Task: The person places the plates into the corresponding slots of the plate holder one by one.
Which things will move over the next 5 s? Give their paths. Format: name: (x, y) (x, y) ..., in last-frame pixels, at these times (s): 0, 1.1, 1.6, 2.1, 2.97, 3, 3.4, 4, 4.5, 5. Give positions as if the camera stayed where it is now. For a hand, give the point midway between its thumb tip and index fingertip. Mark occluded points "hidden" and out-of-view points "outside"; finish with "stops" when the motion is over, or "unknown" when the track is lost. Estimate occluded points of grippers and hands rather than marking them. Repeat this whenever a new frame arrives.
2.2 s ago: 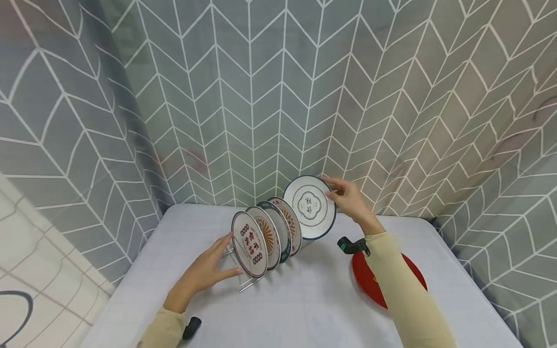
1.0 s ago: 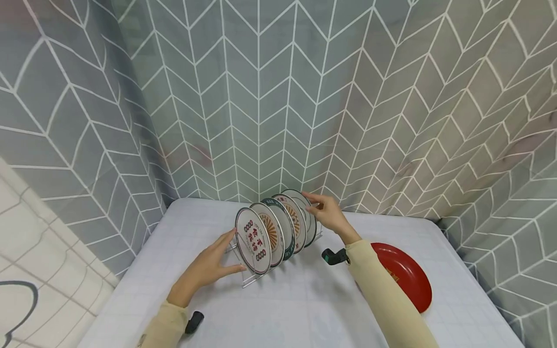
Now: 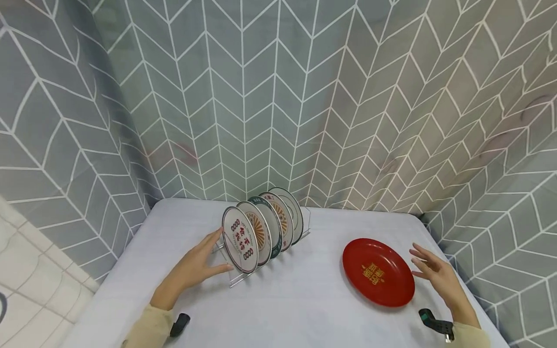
red plate with gold characters: (378, 273) (377, 271) (371, 263) (367, 255) (368, 247) (368, 246) (364, 243) (361, 238) (356, 231) (349, 227)
right hand: (413, 253) (406, 271) (401, 259) (397, 250) (399, 242) (399, 241) (396, 237) (393, 232) (388, 225) (381, 220)

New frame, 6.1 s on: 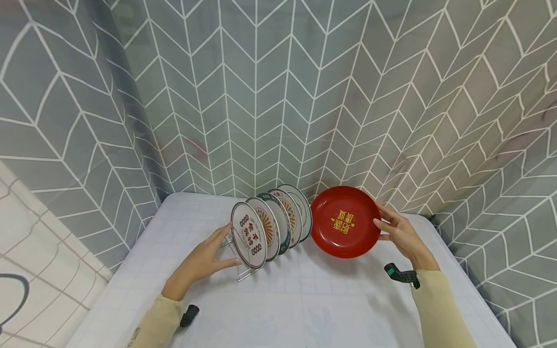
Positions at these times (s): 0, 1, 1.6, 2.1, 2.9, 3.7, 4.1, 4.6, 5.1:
red plate with gold characters: (346, 221) (340, 217) (337, 214) (331, 209) (320, 207) (315, 208) (310, 205) (309, 203) (309, 200)
right hand: (374, 211) (367, 206) (361, 199) (349, 193) (328, 194) (311, 192) (307, 192) (307, 196) (302, 221)

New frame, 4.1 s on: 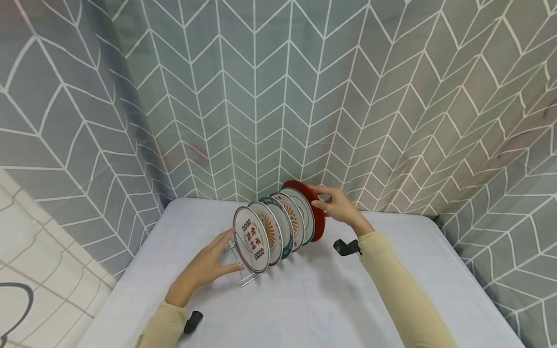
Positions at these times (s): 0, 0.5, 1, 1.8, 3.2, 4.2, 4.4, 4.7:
red plate with gold characters: (312, 208) (310, 206) (310, 203) (310, 203) (311, 201) (306, 197) (303, 195) (300, 193)
wire plate rack with patterned plates: (273, 239) (273, 239) (273, 239) (274, 238) (278, 237) (284, 241) stops
right hand: (308, 195) (308, 199) (304, 224) (230, 247) (243, 254) (266, 272) (270, 275) (277, 277)

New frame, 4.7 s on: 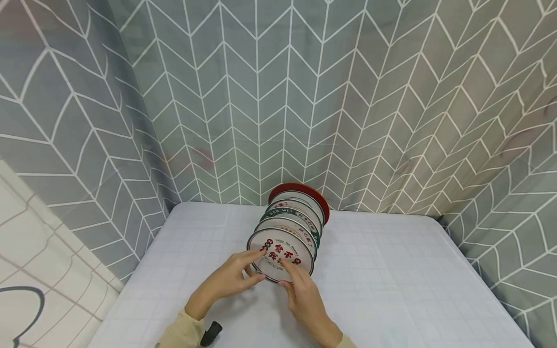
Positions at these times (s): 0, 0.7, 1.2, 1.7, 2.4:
white plate with dark rim and grey characters: (299, 202) (292, 200) (289, 199) stops
red plate with gold characters: (301, 191) (294, 191) (290, 190) stops
left hand: (263, 267) (271, 273) (276, 278) stops
right hand: (278, 273) (285, 277) (291, 276) (293, 278) (294, 280)

